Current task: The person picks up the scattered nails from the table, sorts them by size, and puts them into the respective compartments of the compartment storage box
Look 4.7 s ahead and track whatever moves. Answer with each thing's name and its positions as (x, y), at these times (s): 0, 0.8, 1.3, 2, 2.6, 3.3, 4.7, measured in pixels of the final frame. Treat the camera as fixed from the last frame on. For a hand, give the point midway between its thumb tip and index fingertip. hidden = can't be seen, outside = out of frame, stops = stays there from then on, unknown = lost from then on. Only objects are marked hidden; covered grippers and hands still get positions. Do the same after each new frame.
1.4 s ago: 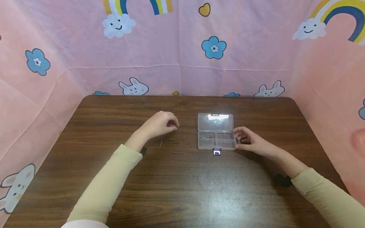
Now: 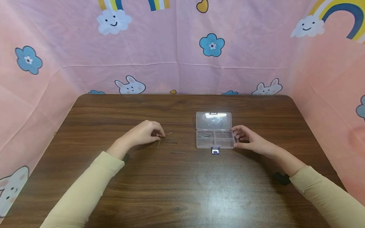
long metal nail: (159, 142) (163, 144) (166, 139) (183, 132) (199, 130) (207, 131) hidden
left hand: (156, 137) (152, 141) (154, 137) (171, 131) (187, 128) (197, 131) (180, 133)

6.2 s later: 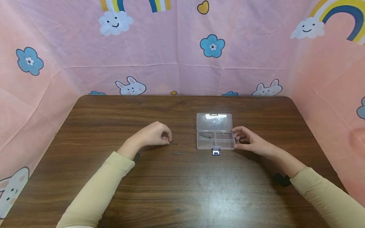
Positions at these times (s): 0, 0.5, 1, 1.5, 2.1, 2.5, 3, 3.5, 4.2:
long metal nail: (172, 144) (173, 144) (180, 140) (193, 134) (206, 133) (207, 135) (207, 136) hidden hidden
left hand: (164, 143) (163, 142) (169, 138) (183, 133) (195, 134) (197, 135) (197, 135) (187, 136) (173, 151)

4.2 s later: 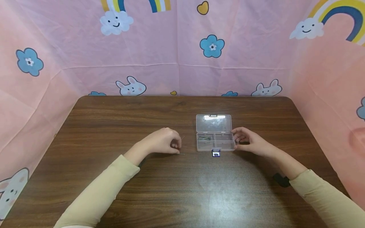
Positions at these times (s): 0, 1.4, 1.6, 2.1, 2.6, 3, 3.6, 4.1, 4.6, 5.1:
long metal nail: (179, 154) (189, 142) (194, 139) (205, 134) (209, 136) (208, 138) hidden hidden hidden hidden
left hand: (173, 151) (178, 141) (183, 139) (193, 134) (199, 135) (200, 137) (189, 131) (178, 130) (169, 131) (165, 135)

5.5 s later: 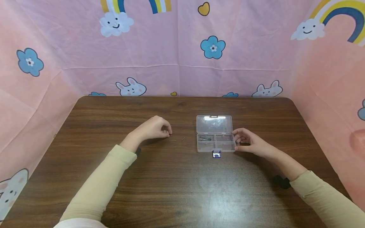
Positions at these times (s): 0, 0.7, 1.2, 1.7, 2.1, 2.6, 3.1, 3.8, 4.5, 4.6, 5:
short thin nail: (171, 135) (174, 134) (185, 134) (199, 136) (205, 141) (207, 144) stops
left hand: (164, 134) (165, 133) (178, 133) (190, 136) (197, 140) (200, 144) (199, 142) (186, 136) (173, 136) (171, 137) (168, 140)

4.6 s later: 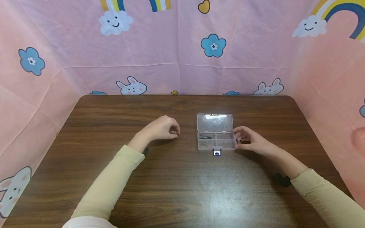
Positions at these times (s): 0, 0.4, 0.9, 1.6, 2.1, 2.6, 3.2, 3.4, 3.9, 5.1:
short thin nail: (173, 139) (173, 139) (173, 139) (179, 134) (192, 133) (202, 136) (207, 141) (207, 143) hidden hidden
left hand: (172, 135) (168, 138) (166, 137) (171, 134) (182, 133) (192, 136) (199, 140) (200, 141) (199, 139) (181, 134)

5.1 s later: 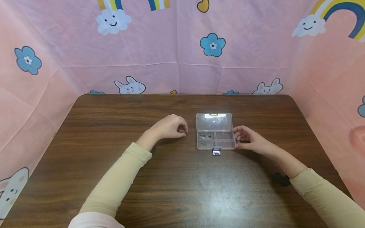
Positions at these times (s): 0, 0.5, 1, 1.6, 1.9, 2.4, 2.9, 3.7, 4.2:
short thin nail: (184, 137) (184, 137) (184, 136) (186, 136) (190, 133) (198, 134) (205, 137) (207, 141) hidden
left hand: (180, 134) (178, 137) (176, 134) (176, 134) (181, 132) (189, 134) (196, 137) (199, 141) (199, 141)

